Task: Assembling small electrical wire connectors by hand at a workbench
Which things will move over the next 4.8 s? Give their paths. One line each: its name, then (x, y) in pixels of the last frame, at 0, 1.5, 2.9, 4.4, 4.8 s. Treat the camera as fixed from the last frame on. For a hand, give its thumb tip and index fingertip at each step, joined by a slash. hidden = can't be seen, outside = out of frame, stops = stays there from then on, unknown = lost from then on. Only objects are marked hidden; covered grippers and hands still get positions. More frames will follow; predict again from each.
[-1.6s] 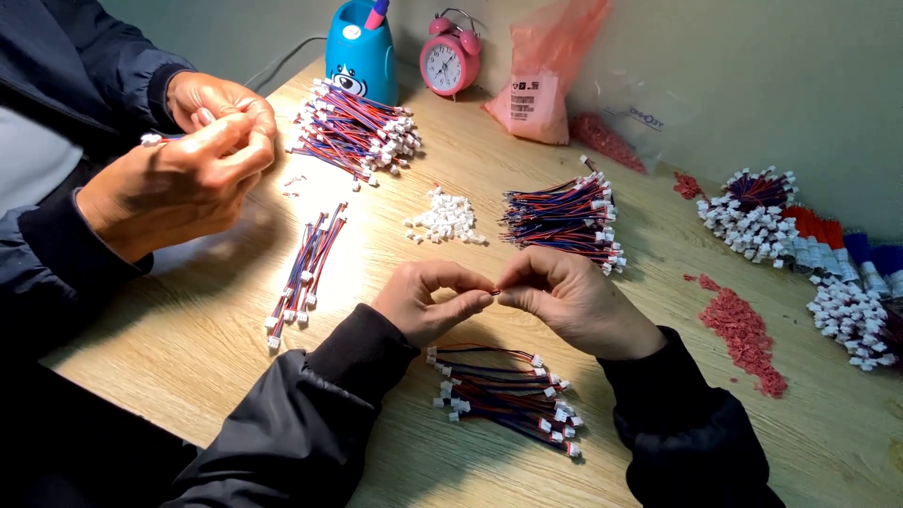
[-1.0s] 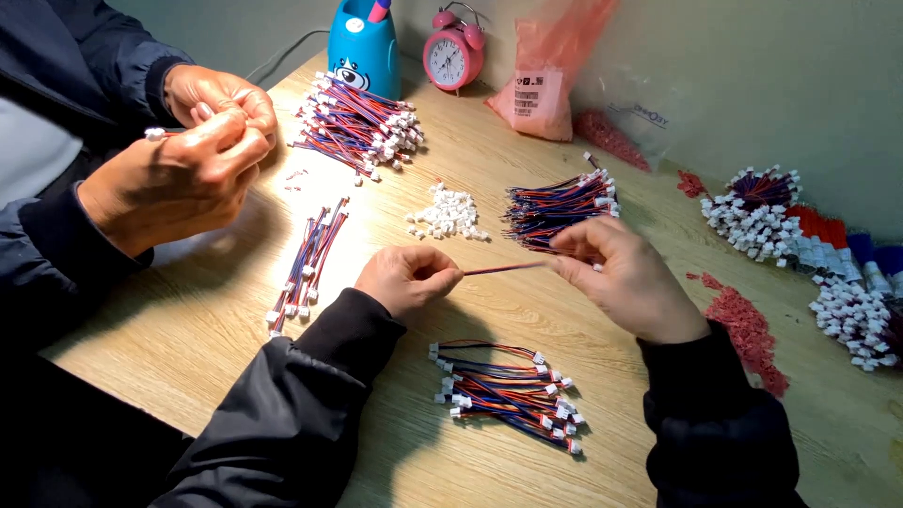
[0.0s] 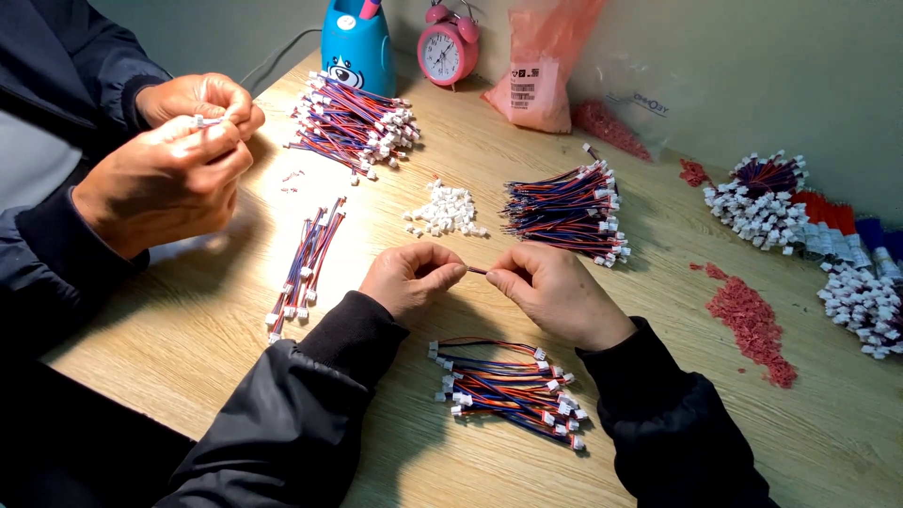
short red and blue wire cable: (478, 271) (515, 268) (480, 261) (581, 262) (640, 248)
left hand: (464, 272)/(460, 267) (480, 234)/(476, 228) (468, 252)/(466, 252) (445, 250)/(453, 234) (456, 247)/(452, 241)
right hand: (493, 275)/(492, 280) (520, 257)/(520, 259) (490, 257)/(486, 265) (583, 235)/(581, 248) (645, 204)/(642, 226)

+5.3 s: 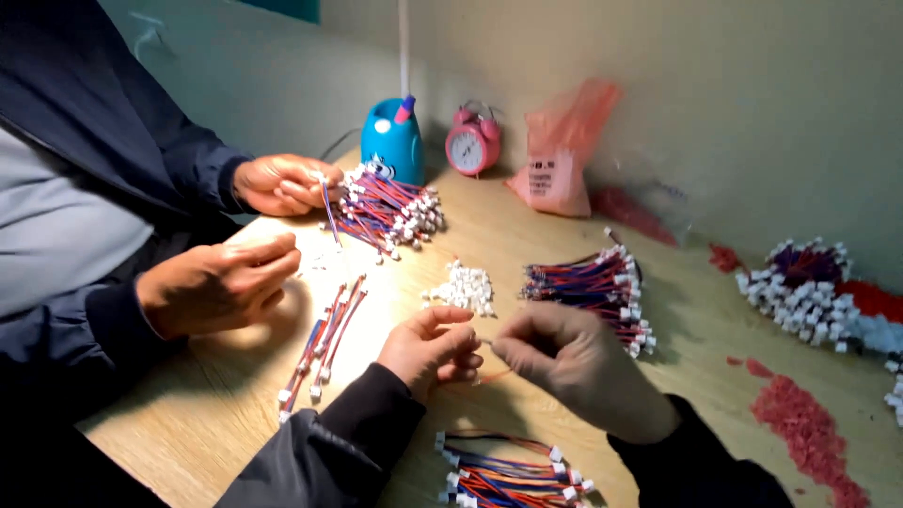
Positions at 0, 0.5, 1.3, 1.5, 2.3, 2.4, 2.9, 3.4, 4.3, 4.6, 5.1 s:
short red and blue wire cable: (494, 360) (492, 338) (492, 348) (496, 344) (492, 340) (493, 340) (495, 346) (494, 352) (485, 335) stops
left hand: (470, 329)/(466, 318) (468, 320)/(471, 317) (469, 332)/(476, 325) (469, 332)/(476, 325) (472, 337)/(478, 330) (473, 338)/(479, 330) (483, 343)/(486, 332) (484, 344)/(487, 334) (475, 334)/(479, 323) stops
right hand: (496, 347)/(503, 362) (498, 344)/(499, 342) (497, 346)/(499, 346) (500, 339)/(501, 338) (502, 348)/(502, 350) (501, 347)/(502, 350) (502, 352)/(503, 354) (499, 349)/(506, 356) (494, 337)/(489, 339) (488, 349)/(488, 346) (495, 336)/(499, 339)

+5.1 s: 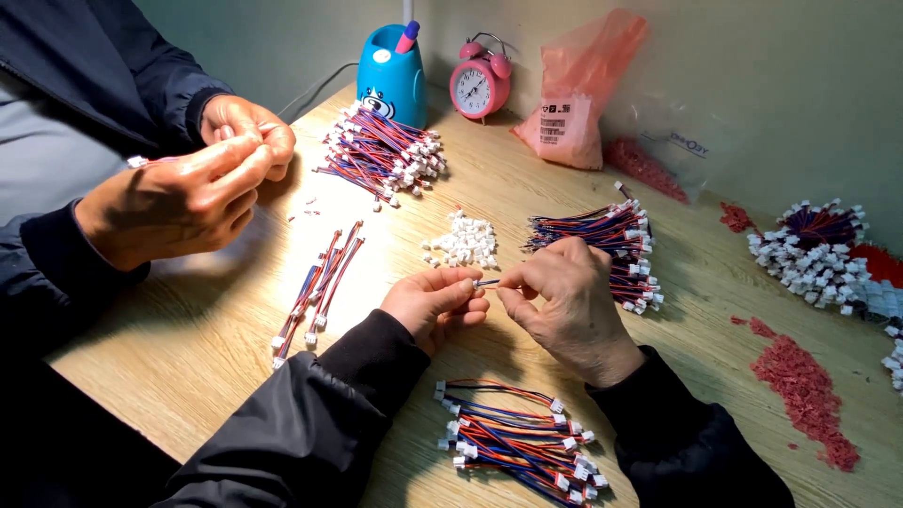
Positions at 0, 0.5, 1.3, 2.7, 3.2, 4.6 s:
short red and blue wire cable: (492, 284) (493, 284) (491, 289) (490, 355) (502, 380) (502, 380)
left hand: (471, 284)/(476, 277) (474, 285)/(479, 277) (477, 289)/(481, 279) (439, 343)/(445, 330) (509, 484)/(507, 364) (552, 370)/(555, 319)

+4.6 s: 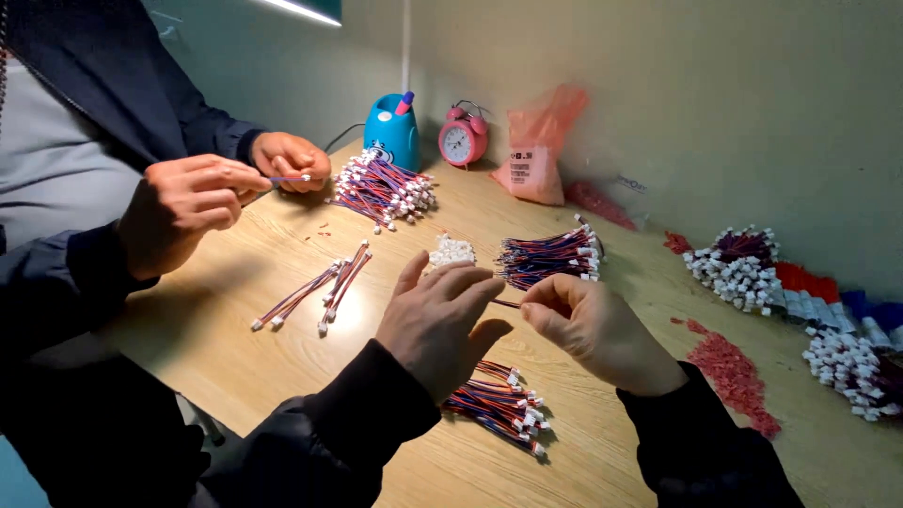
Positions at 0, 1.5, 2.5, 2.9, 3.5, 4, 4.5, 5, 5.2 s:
short red and blue wire cable: (509, 303) (468, 322) (453, 293) (453, 294) (446, 297) (442, 308) (453, 317) (462, 318) (460, 306)
left hand: (503, 325)/(502, 283) (464, 327)/(461, 324) (441, 293)/(445, 296) (447, 294)/(447, 299) (435, 298)/(437, 297) (432, 305)/(431, 304) (413, 279)/(415, 269) (421, 272)/(418, 278) (431, 284)/(438, 275)
right hand: (527, 312)/(521, 305) (473, 327)/(470, 330) (461, 293)/(458, 294) (459, 295)/(457, 296) (451, 300)/(447, 298) (452, 311)/(450, 315) (455, 315)/(458, 321) (464, 317)/(470, 324) (466, 311)/(468, 317)

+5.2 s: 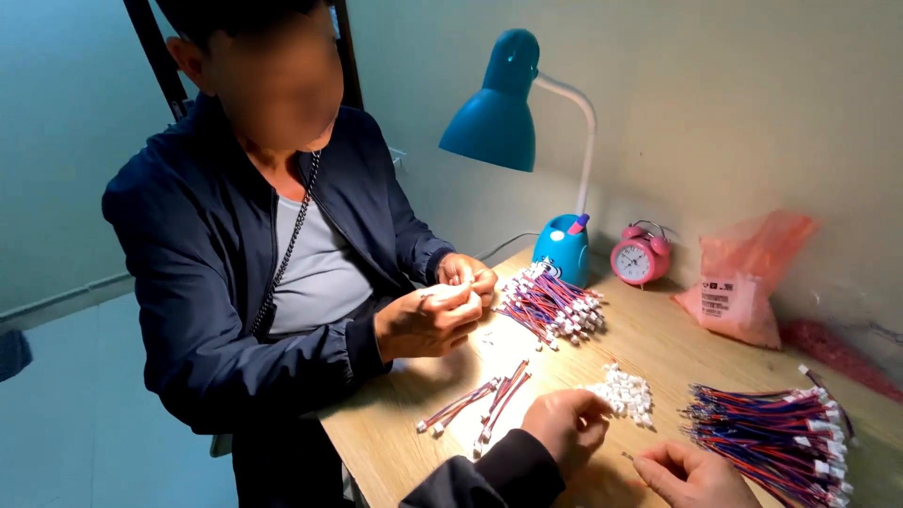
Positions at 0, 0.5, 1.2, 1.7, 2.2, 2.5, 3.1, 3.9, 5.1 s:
left hand: (599, 426)/(608, 418) (616, 436)/(620, 432) (613, 444)/(619, 442) (612, 438)/(619, 434) (612, 439)/(621, 433) (613, 439)/(620, 435) (616, 442)/(622, 436) (620, 442)/(623, 433) (627, 436)/(623, 437)
right hand: (639, 467)/(641, 475) (654, 462)/(656, 473) (646, 462)/(645, 462) (734, 397)/(722, 397) (640, 453)/(641, 455) (643, 450)/(642, 453) (646, 452)/(646, 456) (640, 455)/(644, 457) (643, 438)/(640, 444)

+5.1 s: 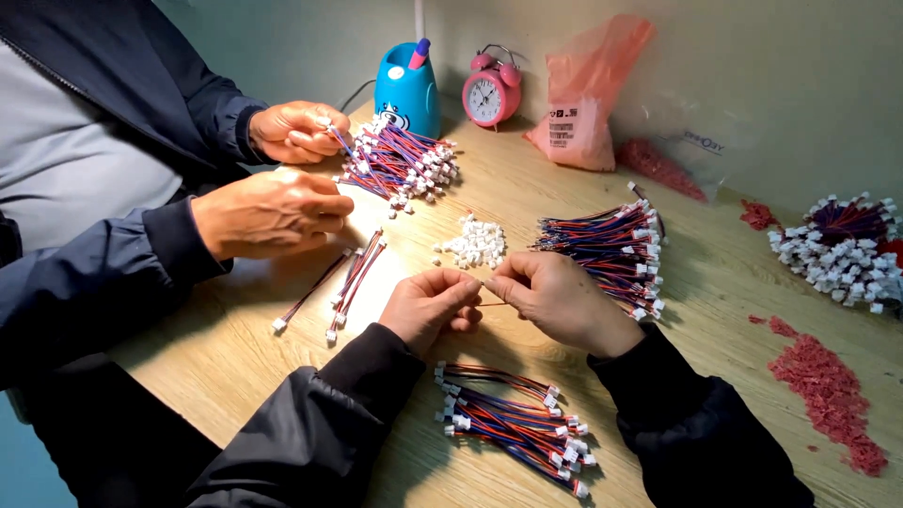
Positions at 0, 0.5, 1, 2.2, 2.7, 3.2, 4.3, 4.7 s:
short red and blue wire cable: (488, 294) (488, 294) (488, 290) (486, 303) (482, 303) (474, 293) (480, 289) (512, 309)
left hand: (482, 284)/(479, 285) (480, 285)/(476, 283) (471, 282)/(476, 278) (476, 291)/(480, 283) (476, 293)/(480, 287) (468, 282)/(473, 275) (474, 286)/(478, 279) (464, 297)/(465, 287)
right hand: (495, 283)/(493, 289) (494, 288)/(492, 290) (493, 290)/(494, 292) (491, 293)/(497, 298) (485, 296)/(491, 301) (477, 297)/(475, 294) (486, 285)/(491, 294) (596, 261)/(593, 250)

